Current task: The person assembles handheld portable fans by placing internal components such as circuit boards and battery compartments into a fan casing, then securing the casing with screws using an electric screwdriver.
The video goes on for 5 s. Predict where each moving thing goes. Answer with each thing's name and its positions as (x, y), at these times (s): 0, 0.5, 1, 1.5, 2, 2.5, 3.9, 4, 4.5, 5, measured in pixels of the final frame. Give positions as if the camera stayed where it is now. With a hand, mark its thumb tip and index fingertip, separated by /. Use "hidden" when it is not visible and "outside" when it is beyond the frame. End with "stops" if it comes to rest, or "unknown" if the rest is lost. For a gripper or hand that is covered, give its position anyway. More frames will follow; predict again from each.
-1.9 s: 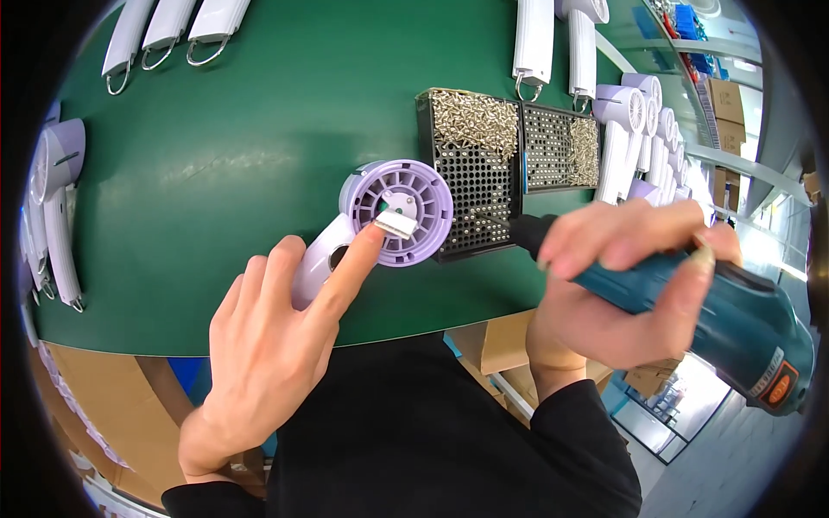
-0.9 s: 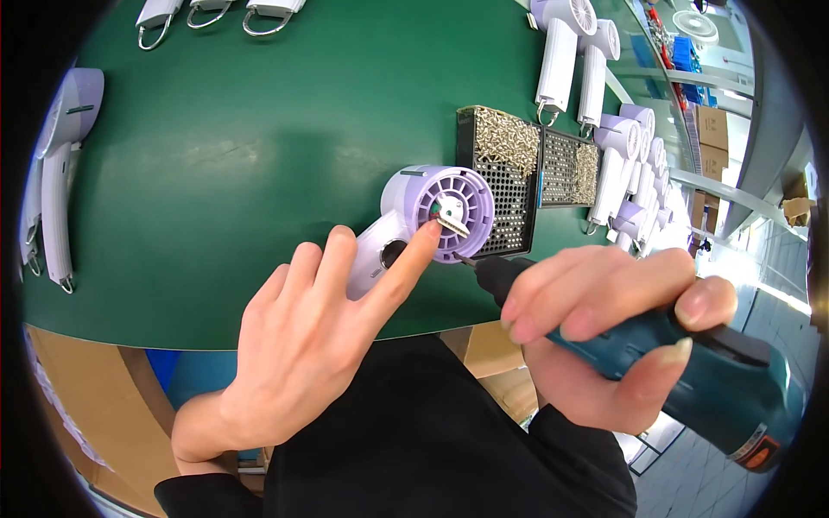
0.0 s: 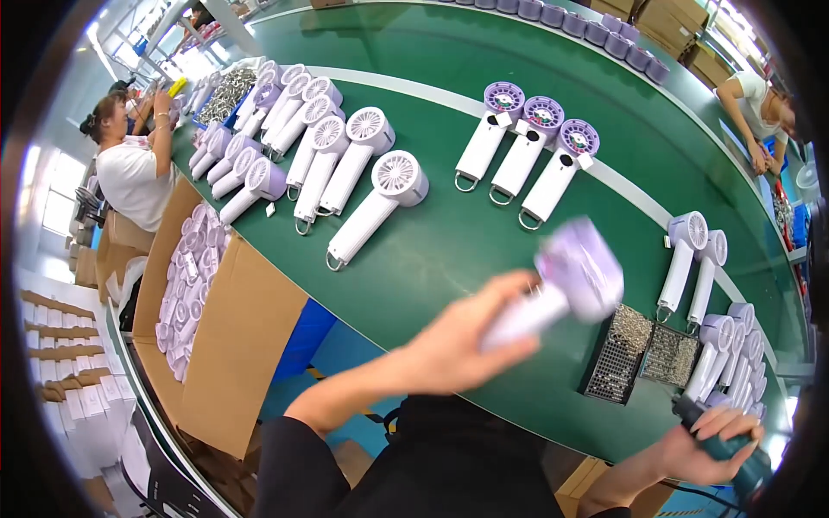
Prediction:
teal electric screwdriver: (728, 447) (722, 413) (718, 418) (717, 416) (722, 411) (716, 389) (664, 396) (660, 390) (649, 405) (688, 405)
lavender handheld fan: (551, 298) (491, 123) (445, 82) (437, 116) (457, 156) stops
lavender handheld fan: (376, 207) (376, 207) (376, 207) (376, 207) (387, 197) (361, 226) (566, 306) (566, 304) (564, 305) (538, 342)
left hand: (529, 345)/(530, 275) (468, 118)/(513, 120) (460, 91)/(431, 72) (453, 123)/(428, 103) (384, 205)/(362, 186) (368, 241)/(365, 232) (584, 344)/(576, 304) (584, 342)/(576, 303) (583, 341)/(574, 303) (498, 361)/(526, 320)
right hand: (750, 444)/(745, 430) (740, 396)/(727, 393) (732, 403)/(732, 391) (730, 398)/(729, 388) (736, 402)/(730, 386) (724, 370)/(723, 350) (689, 414)/(689, 365) (682, 412)/(682, 363) (645, 434)/(663, 387) (705, 409)/(704, 375)

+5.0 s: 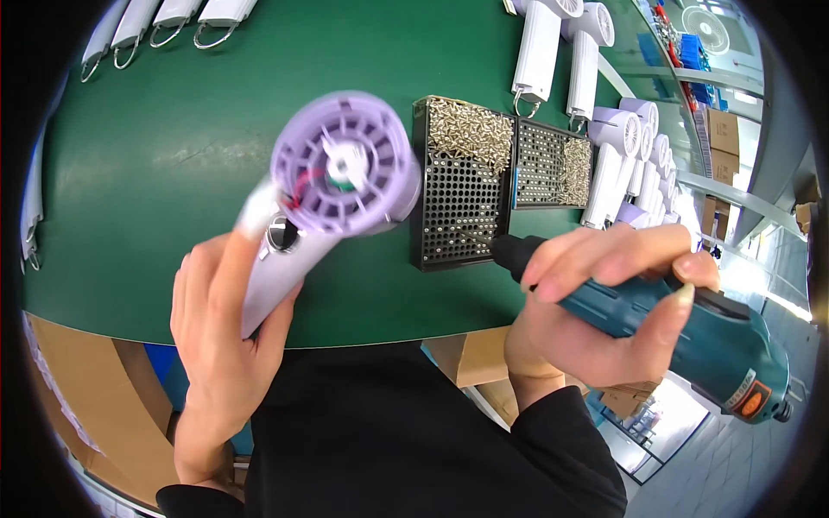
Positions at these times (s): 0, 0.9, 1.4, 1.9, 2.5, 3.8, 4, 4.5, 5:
teal electric screwdriver: (661, 321) (659, 362) (648, 412) (624, 367) (660, 338) (637, 424) (635, 428) (636, 391) (645, 428)
lavender handheld fan: (304, 227) (337, 274) (346, 272) (346, 274) (336, 271) (342, 264) (347, 263) (352, 266) (345, 263)
left hand: (267, 281)/(253, 210) (282, 321)/(341, 278) (284, 326)/(338, 279) (283, 325)/(339, 278) (289, 321)/(345, 276) (291, 317)/(351, 264) (295, 314)/(353, 263) (289, 321)/(347, 265) (310, 325)/(327, 286)
right hand: (694, 329)/(691, 262) (723, 413)/(749, 304) unknown

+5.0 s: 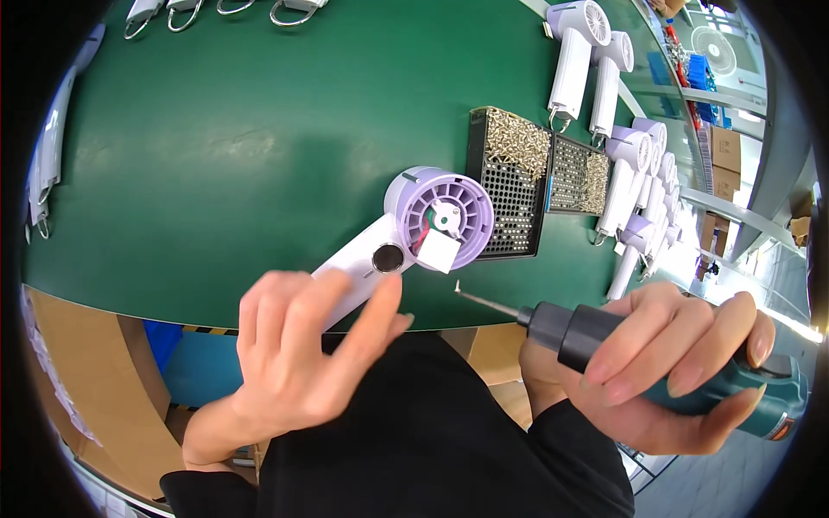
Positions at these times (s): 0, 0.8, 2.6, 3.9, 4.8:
teal electric screwdriver: (674, 369) (660, 401) (621, 364) (646, 315) (673, 353)
left hand: (360, 309)/(391, 268) (394, 299)/(408, 261) (337, 294)/(417, 236) (340, 289)/(393, 239) (343, 305)/(414, 259)
right hand: (743, 422)/(760, 334) (710, 470)/(735, 385) (634, 432)/(672, 327) (652, 313)/(658, 269) (725, 396)/(742, 326)

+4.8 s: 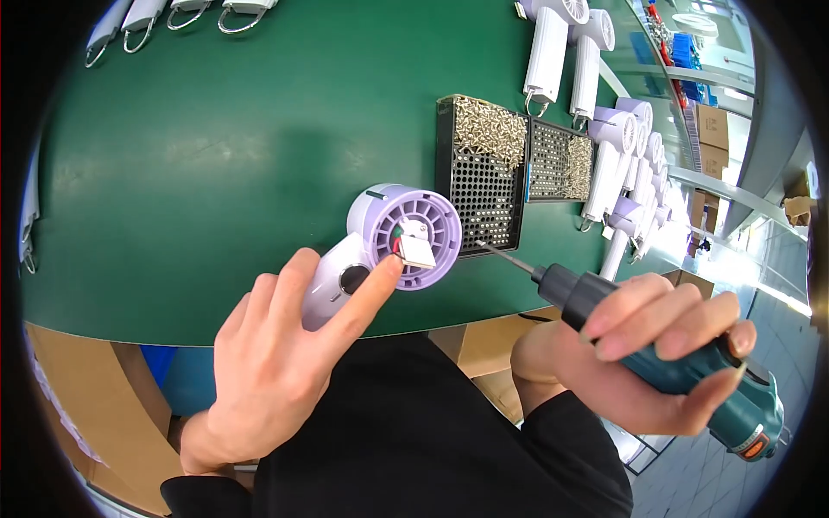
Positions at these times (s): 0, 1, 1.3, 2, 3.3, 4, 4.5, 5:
teal electric screwdriver: (667, 356) (580, 391) (630, 429) (677, 279) (674, 260) (665, 255) (679, 234) (699, 261)
lavender handheld fan: (358, 267) (370, 264) (365, 267) outside outside stops
lavender handheld fan: (549, 43) (549, 43) (549, 43) (549, 43) (548, 40) (553, 10) outside (274, 137)
left hand: (320, 314)/(386, 263) (331, 326)/(387, 264) (326, 323)/(388, 263) (370, 18)/outside (558, 64)/(504, 30) (553, 32)/outside outside/(361, 7) (303, 143)/(348, 129)
right hand: (722, 401)/(743, 330) (678, 432)/(695, 294) (630, 452)/(656, 297) (688, 249)/(683, 232) (675, 234)/(673, 217) (682, 235)/(675, 210) (701, 227)/(686, 191) (728, 258)/(717, 193)

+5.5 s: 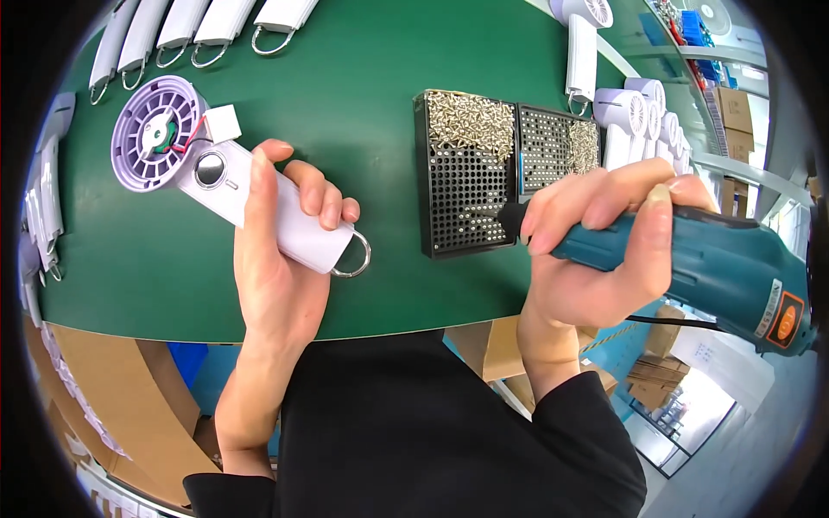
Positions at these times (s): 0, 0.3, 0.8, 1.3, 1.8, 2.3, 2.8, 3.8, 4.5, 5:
teal electric screwdriver: (674, 262) (678, 243) (674, 246) (705, 290) (636, 380) (690, 306) (683, 269) (677, 268) (699, 331) (533, 343)
lavender handheld fan: (231, 179) (222, 159) (226, 172) (234, 186) (225, 176) (166, 215) (94, 212) (87, 229) (185, 175) (214, 171)
left hand: (248, 163)/(288, 147) (271, 156)/(292, 144) (324, 155)/(329, 144) (332, 177)/(331, 164) (314, 166)/(318, 151) (264, 216)/(261, 174) (206, 221)/(174, 177) (173, 212)/(189, 189) (284, 193)/(250, 141) (305, 190)/(276, 130)
right hand: (673, 211)/(677, 165) (652, 195)/(660, 167) (652, 194)/(660, 169) (699, 245)/(707, 203) (703, 396)/(727, 271) (721, 287)/(726, 235) (700, 232)/(698, 192) (710, 239)/(698, 195) (735, 325)/(745, 235) (716, 391)/(725, 234)

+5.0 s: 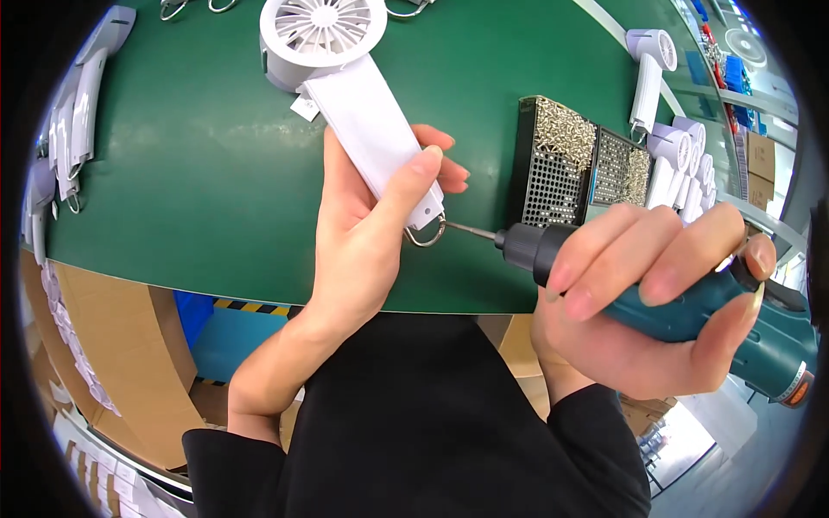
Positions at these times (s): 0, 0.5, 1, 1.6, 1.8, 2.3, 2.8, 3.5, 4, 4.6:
teal electric screwdriver: (667, 306) (657, 295) (647, 341) (720, 288) (712, 277) (701, 265) (698, 272) (707, 328) (696, 273) (704, 298)
lavender handheld fan: (360, 110) (366, 109) (358, 104) (385, 171) (381, 202) (403, 209) (398, 213) (431, 232) stops
left hand: (431, 158)/(390, 92) (436, 160)/(393, 92) (429, 160)/(385, 91) (351, 229)/(335, 160) (344, 246)/(342, 179) (355, 246)/(395, 191) (355, 256)/(406, 189) (380, 272)/(449, 232) (371, 276)/(445, 231) (371, 269)/(452, 227)
right hand: (754, 339)/(768, 251) (735, 323)/(746, 222) (648, 370)/(694, 284) (740, 289)/(760, 253) (722, 267)/(745, 234) (703, 249)/(722, 221) (703, 251)/(720, 228) (763, 396)/(779, 317) (739, 308)/(752, 209) (735, 343)/(764, 257)

